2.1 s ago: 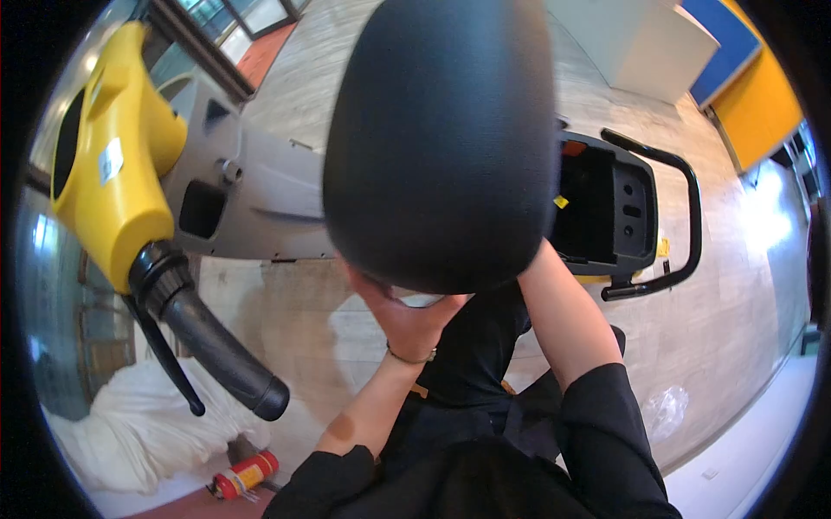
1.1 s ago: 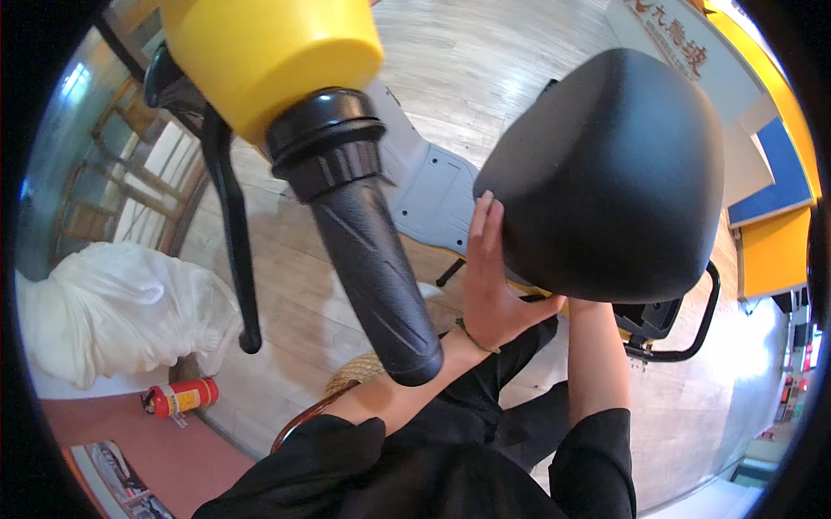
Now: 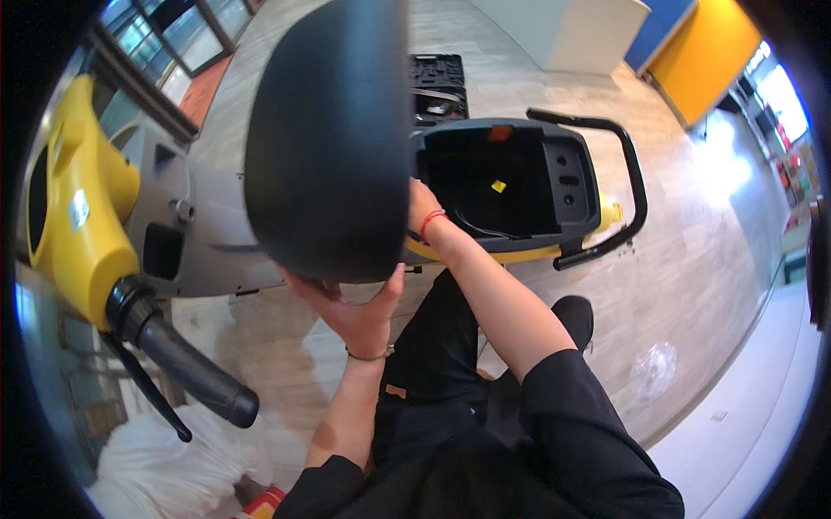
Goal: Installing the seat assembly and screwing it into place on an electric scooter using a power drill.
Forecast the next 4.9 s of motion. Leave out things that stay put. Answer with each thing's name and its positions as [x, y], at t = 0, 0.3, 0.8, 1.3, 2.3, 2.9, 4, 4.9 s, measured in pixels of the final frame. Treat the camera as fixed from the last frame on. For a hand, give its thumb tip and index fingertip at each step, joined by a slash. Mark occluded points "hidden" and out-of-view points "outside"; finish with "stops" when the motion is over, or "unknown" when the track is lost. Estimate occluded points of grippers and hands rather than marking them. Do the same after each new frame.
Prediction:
black scooter seat with white underside: [331, 143] [317, 143] [326, 143] [323, 143] [326, 142] [329, 146] [353, 155] hidden
black and red cordless drill: hidden [581, 399] [581, 399] [581, 399] [581, 399] [581, 399] [581, 399] [563, 404]
left hand: [395, 269]/[285, 256] [382, 267]/[279, 249] [382, 268]/[283, 248] [385, 269]/[279, 248] [381, 269]/[278, 251] [374, 268]/[280, 250] [355, 267]/[285, 256] [495, 291]/[476, 258]
right hand: [391, 182]/[387, 183] [386, 185]/[380, 188] [384, 187]/[378, 181] [387, 198]/[379, 184] [386, 202]/[377, 184] [376, 205]/[375, 189] [460, 280]/[464, 253] [546, 405]/[557, 420]

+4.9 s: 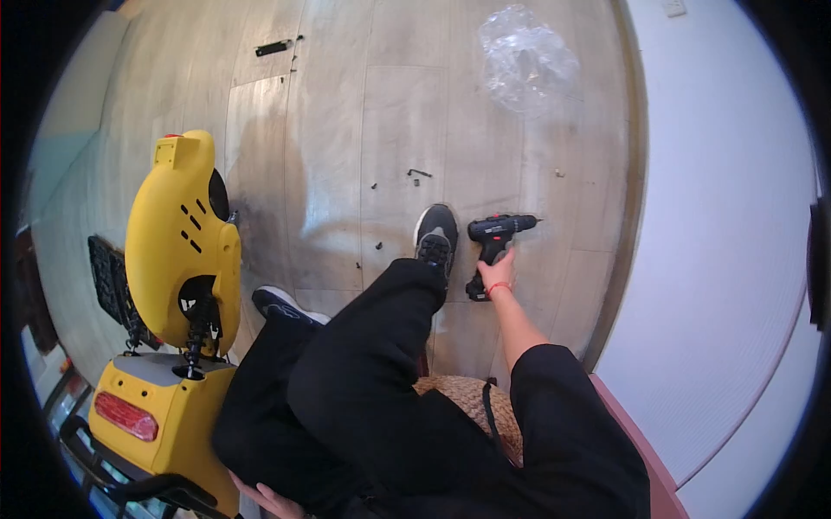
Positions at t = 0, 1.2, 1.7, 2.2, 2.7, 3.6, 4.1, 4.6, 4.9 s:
black and red cordless drill: [495, 234] outside outside [161, 517] outside [122, 513] outside outside [142, 518]
left hand: [254, 480]/[228, 468] [272, 507]/[261, 507] [187, 501]/[173, 498] [184, 491]/[170, 488] [186, 491]/[171, 488] [184, 492]/[177, 492] [184, 491]/[175, 490] [184, 486]/[161, 477] [187, 487]/[163, 470]
right hand: [481, 261]/[514, 248] outside outside outside outside unknown

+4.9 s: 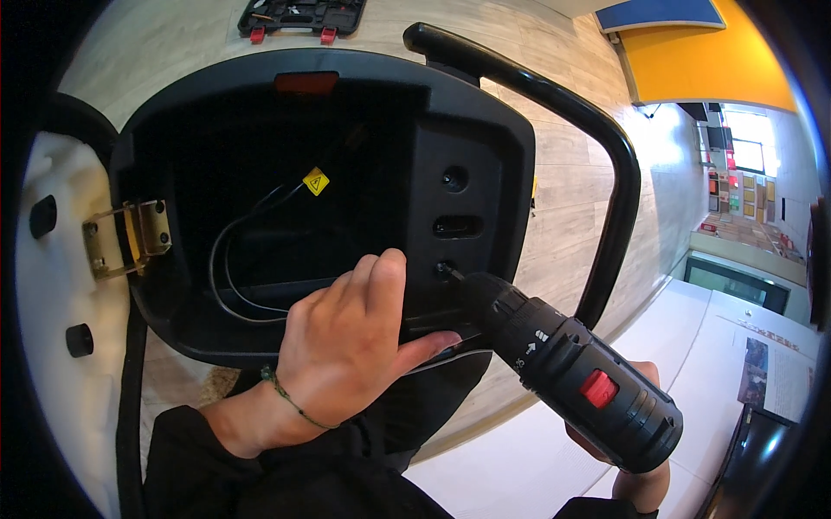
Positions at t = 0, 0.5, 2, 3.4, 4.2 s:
black and red cordless drill: [578, 376] [588, 374] [544, 413] [615, 269] [615, 263]
left hand: [439, 341]/[398, 261] [440, 342]/[395, 262] [425, 284]/[429, 272] [396, 188]/[403, 209] [402, 189]/[405, 208]
right hand: [563, 420]/[573, 386] [583, 414]/[596, 381] [510, 442]/[521, 423] [593, 333]/[596, 299] [594, 325]/[594, 293]

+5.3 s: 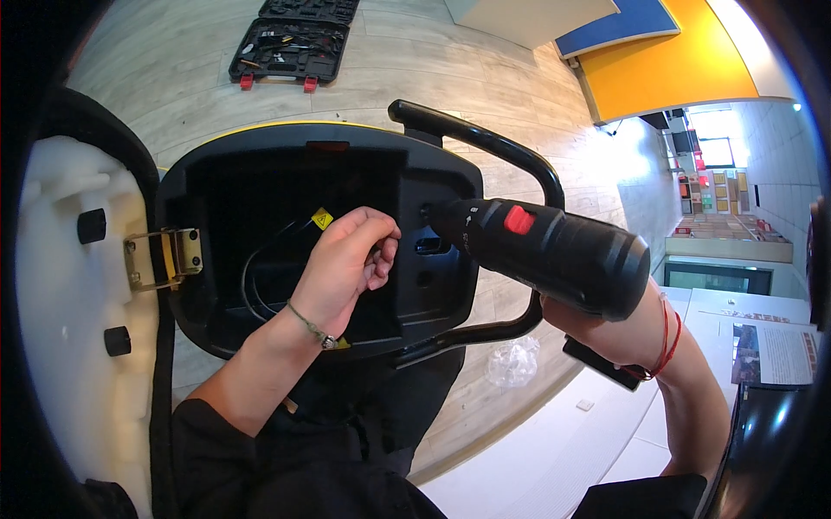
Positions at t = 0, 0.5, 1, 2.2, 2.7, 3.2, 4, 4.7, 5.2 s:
black and red cordless drill: [548, 253] [546, 268] [554, 274] [552, 270] [540, 246] [548, 246] [545, 260] [578, 312] [505, 440]
right hand: [546, 315]/[547, 282] [543, 328]/[546, 300] [541, 326]/[541, 302] [543, 316]/[542, 297] [566, 291]/[569, 274] [560, 292]/[567, 273] [568, 298]/[563, 256] [564, 360]/[570, 334] [482, 455]/[488, 448]

